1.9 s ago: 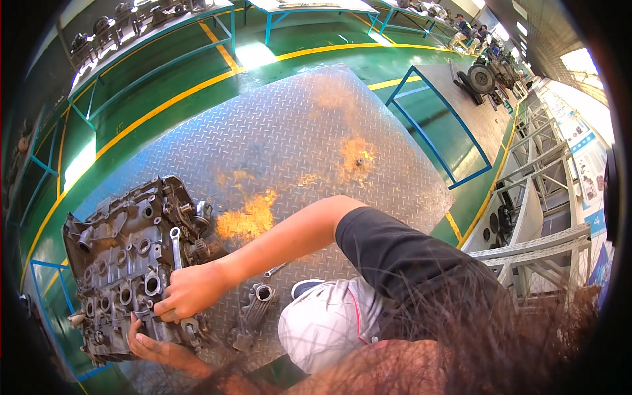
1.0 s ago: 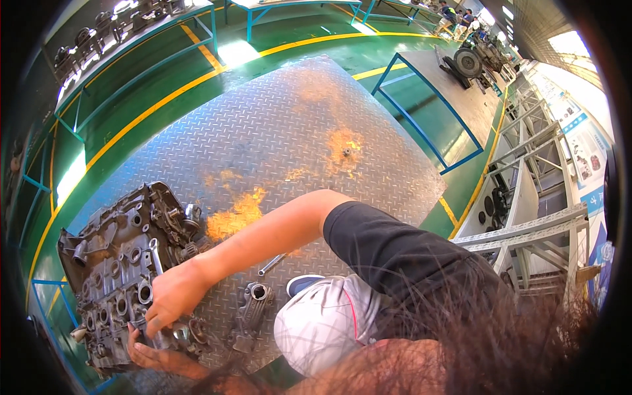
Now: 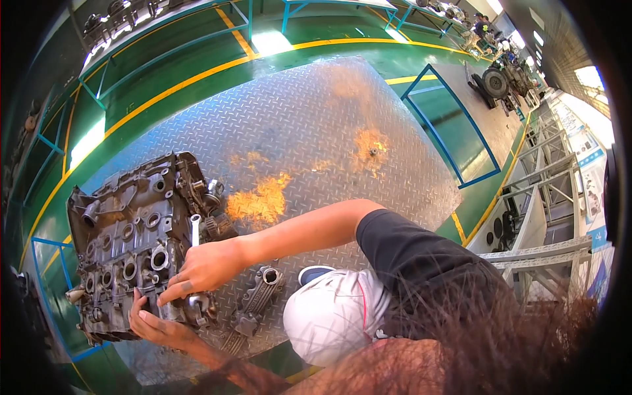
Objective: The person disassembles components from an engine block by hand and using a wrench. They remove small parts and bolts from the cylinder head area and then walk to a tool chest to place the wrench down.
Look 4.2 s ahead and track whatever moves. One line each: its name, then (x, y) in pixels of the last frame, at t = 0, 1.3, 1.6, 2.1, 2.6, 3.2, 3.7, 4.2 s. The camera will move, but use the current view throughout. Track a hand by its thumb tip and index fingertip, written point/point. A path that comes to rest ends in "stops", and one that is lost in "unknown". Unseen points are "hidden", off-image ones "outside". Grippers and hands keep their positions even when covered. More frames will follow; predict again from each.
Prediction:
silver combination wrench: (196, 252) (197, 284) (191, 274) (192, 268) (194, 276) (194, 268) (197, 282) (193, 268)
long dark bolt: (151, 291) (177, 296) stops
right hand: (194, 294)/(159, 300) (189, 289)/(151, 292) (192, 291)/(148, 281) (186, 292)/(145, 276) (190, 289)/(145, 272) (184, 287)/(148, 275) (190, 286)/(152, 284) (183, 279)/(148, 274)

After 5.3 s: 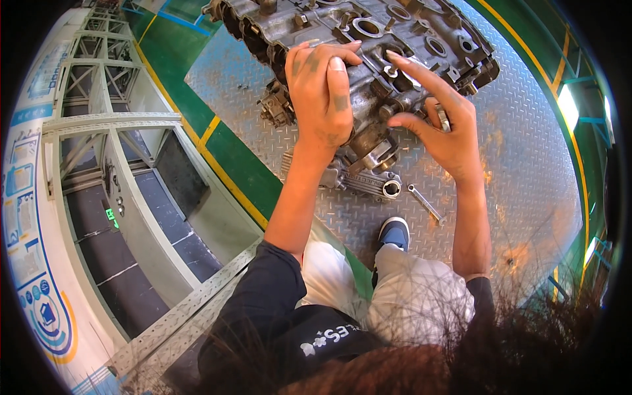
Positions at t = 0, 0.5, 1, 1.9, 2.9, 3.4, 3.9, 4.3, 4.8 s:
silver combination wrench: (443, 118) (440, 121) (458, 121) (492, 123) (483, 142) (485, 142) (411, 103) (407, 142) (412, 146)
long dark bolt: (386, 113) (385, 112) (379, 117) (391, 109) hidden hidden (371, 104) (339, 95) (346, 103)
left hand: (337, 63)/(352, 63) (337, 62)/(352, 62) (335, 65)/(349, 63) (379, 98)/(374, 82) (376, 116)/(380, 93) (387, 115)/(403, 91) (362, 96)/(360, 70) (342, 85)/(348, 68) (320, 70)/(323, 57)
right hand: (394, 119)/(397, 64) (401, 113)/(405, 56) (399, 111)/(417, 39) (475, 83)/(504, 61) (489, 112)/(495, 96) (490, 113)/(498, 99) (422, 107)/(428, 104) (450, 126)/(438, 125) (454, 124)/(443, 129)

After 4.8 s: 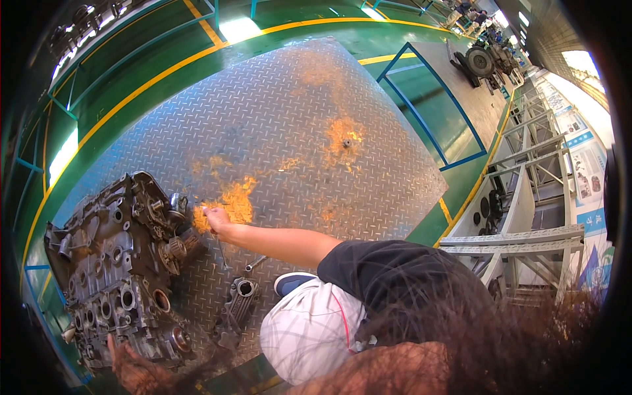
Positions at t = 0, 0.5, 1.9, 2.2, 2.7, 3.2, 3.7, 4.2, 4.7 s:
silver combination wrench: (220, 246) (214, 250) (191, 335) stops
right hand: (200, 206)/(203, 218) (204, 217)/(210, 220) (150, 322)/(132, 336) (136, 276)/(112, 291) (161, 317)/(143, 318) (134, 303)/(104, 307) (139, 305)/(87, 313) (145, 314)/(74, 307) (135, 307)/(66, 271)

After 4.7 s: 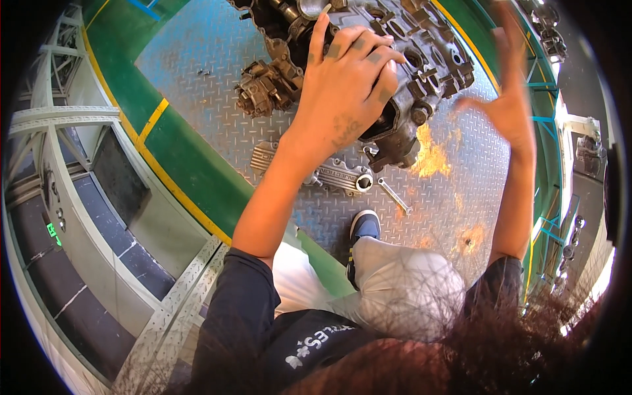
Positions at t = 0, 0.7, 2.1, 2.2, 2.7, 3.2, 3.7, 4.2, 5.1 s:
long dark bolt: (420, 115) (416, 117) (421, 116) (421, 117) (424, 120) (468, 239) (504, 144) (384, 232) (419, 183)
left hand: (393, 69)/(394, 62) (389, 69)/(391, 62) (386, 69)/(389, 63) (389, 68)/(393, 62) (388, 68)/(390, 61) (384, 68)/(389, 61) (430, 105)/(420, 89) (356, 228)/(352, 221) (321, 149)/(320, 128)
right hand: (450, 106)/(492, 27) (434, 93)/(468, 16) (450, 78)/(474, 23) (488, 68)/(514, 29) (422, 124)/(421, 106) (418, 234)/(360, 189) (531, 88)/(520, 87) (392, 224)/(381, 212) (411, 192)/(421, 189)

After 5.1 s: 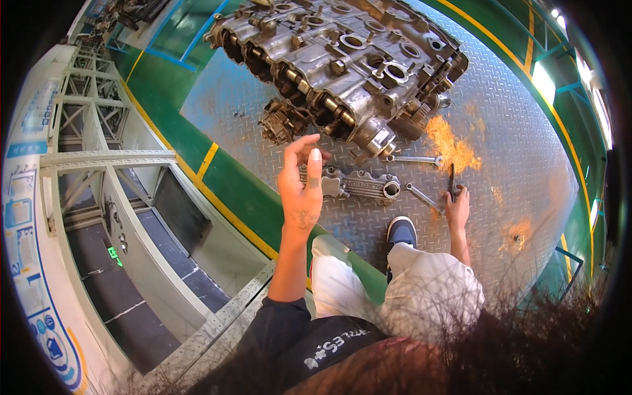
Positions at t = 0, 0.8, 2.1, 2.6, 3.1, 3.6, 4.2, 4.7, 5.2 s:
left hand: (317, 153)/(316, 137) (385, 139)/(394, 117) (356, 73)/(351, 60) (475, 288)/(474, 273) (483, 346)/(479, 340) (479, 344)/(475, 340) (558, 265)/(554, 264) (583, 208)/(582, 206) (608, 177)/(606, 176)
right hand: (451, 193)/(460, 188) (476, 222)/(474, 218) (343, 348)/(341, 342) (435, 372)/(435, 366) (437, 382)/(435, 377) (487, 362)/(485, 359) (551, 305)/(549, 304) (570, 268)/(571, 274) (583, 256)/(579, 258)

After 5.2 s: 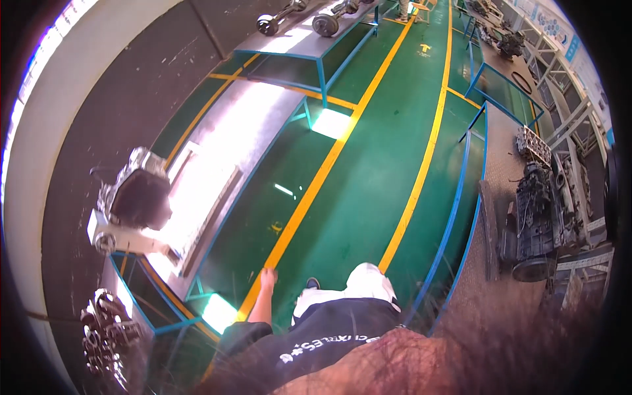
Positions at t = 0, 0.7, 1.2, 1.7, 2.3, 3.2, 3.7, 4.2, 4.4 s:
left hand: (272, 270)/(274, 271) (329, 181)/(327, 185) (385, 60)/(386, 64) (400, 55)/(399, 60) (429, 26)/(430, 29) (426, 12)/(426, 14) (423, 4)/(422, 5) (418, 1)/(419, 2) outside
right hand: (407, 319)/(409, 319) (419, 130)/(416, 132) (456, 143)/(452, 143) (462, 87)/(459, 91) (470, 58)/(468, 59) (463, 28)/(462, 30) (458, 21)/(457, 23) (444, 5)/(444, 6) (442, 6)/(442, 7)

